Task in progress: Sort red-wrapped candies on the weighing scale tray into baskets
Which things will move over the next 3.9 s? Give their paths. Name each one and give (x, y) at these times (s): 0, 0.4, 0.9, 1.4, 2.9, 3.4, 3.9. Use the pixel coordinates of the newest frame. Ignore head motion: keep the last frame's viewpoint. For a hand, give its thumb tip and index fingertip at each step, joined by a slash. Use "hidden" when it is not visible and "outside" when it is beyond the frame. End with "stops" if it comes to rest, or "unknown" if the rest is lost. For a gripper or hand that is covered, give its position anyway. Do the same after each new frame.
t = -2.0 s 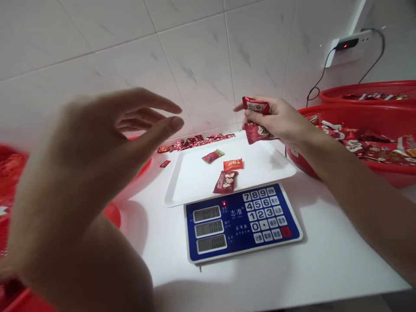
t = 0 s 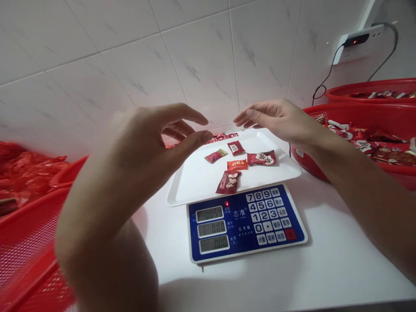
small pile of red candies: (234, 168) (234, 168) (234, 168) (234, 168) (234, 168) (234, 168) (252, 156)
red and white candy: hidden hidden hidden (337, 123) (213, 159) (213, 159) hidden
left hand: (212, 133)/(211, 131) (215, 136)/(213, 132) (200, 133)/(201, 128) (198, 134)/(197, 129) (207, 138)/(207, 133) (227, 185)/(219, 134) (252, 174)/(246, 137)
right hand: (241, 110)/(235, 123) (243, 109)/(235, 122) (354, 154)/(333, 151) (339, 124)/(348, 125) unknown

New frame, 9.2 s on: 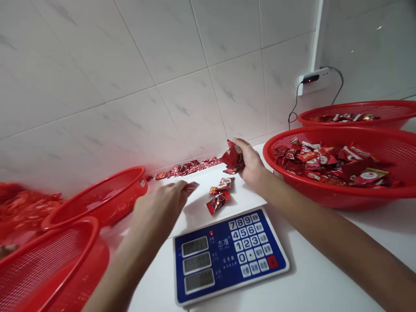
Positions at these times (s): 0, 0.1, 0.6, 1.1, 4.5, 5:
handful of red candies: (233, 158) (230, 160) (225, 162) (249, 143) hidden hidden
long red candy packet: (190, 187) (200, 192) (198, 195) (196, 198) stops
left hand: (188, 189)/(183, 192) (212, 185)/(206, 175) (218, 170)/(224, 169) (190, 176)/(192, 177) unknown
right hand: (229, 137)/(234, 139) (228, 140)/(234, 141) (213, 146)/(215, 155) (239, 134)/(242, 137) (332, 164)/(328, 162) (243, 147)/(238, 144)

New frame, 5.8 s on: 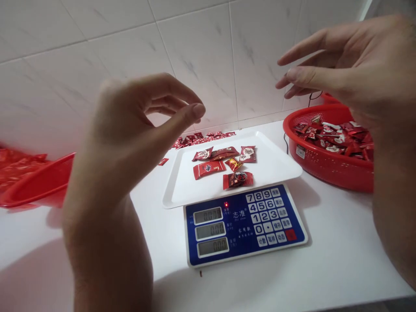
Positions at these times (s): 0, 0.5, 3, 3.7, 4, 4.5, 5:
bunch of mixed red candies: (236, 171) (236, 171) (232, 162) (234, 161) (233, 162) (231, 162) (219, 167)
left hand: (205, 107)/(209, 108) (211, 111)/(212, 116) (245, 161)/(236, 152) (243, 167)/(240, 156) (237, 169)/(239, 158) (232, 164)/(232, 154) (239, 142)/(231, 136)
right hand: (282, 75)/(277, 65) (263, 105)/(258, 95) (239, 171)/(233, 166) (249, 165)/(241, 165) (244, 166)/(244, 167) (242, 159)/(235, 154) (239, 148)/(238, 156)

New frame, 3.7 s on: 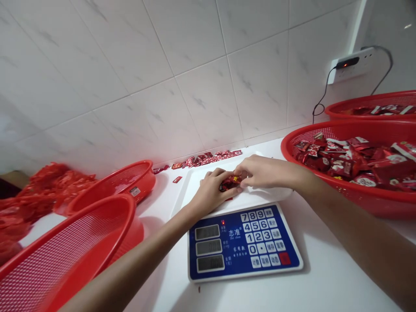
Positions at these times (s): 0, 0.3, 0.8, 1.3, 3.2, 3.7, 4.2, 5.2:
bunch of mixed red candies: (231, 182) (230, 183) (228, 183) (215, 189) hidden hidden hidden hidden
handful of red and gold candies: hidden hidden hidden hidden hidden hidden (336, 135) (247, 147)
left hand: (240, 187)/(239, 176) (235, 189)/(238, 178) (230, 184)/(231, 175) (231, 168)/(227, 160) (106, 233)/(116, 235) (171, 283)/(186, 263) (190, 263)/(204, 249) (197, 161)/(197, 153)
right hand: (243, 186)/(238, 186) (239, 187)/(241, 187) (238, 180)/(233, 175) (233, 172)/(234, 178) unknown

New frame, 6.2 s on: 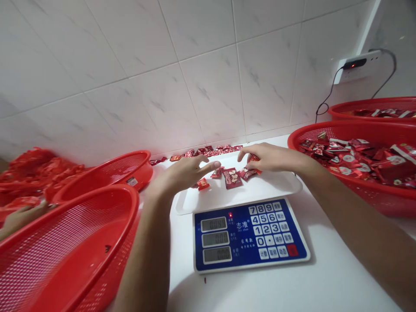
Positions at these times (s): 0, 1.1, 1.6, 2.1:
handful of red and gold candies: (253, 160) (250, 144) (251, 143) (241, 155)
left hand: (221, 163)/(210, 170) (203, 176)/(204, 181) (217, 131)/(215, 128) (236, 153)/(228, 151)
right hand: (247, 167)/(238, 163) (233, 146)/(227, 143) (235, 122)/(224, 123) (223, 134)/(213, 128)

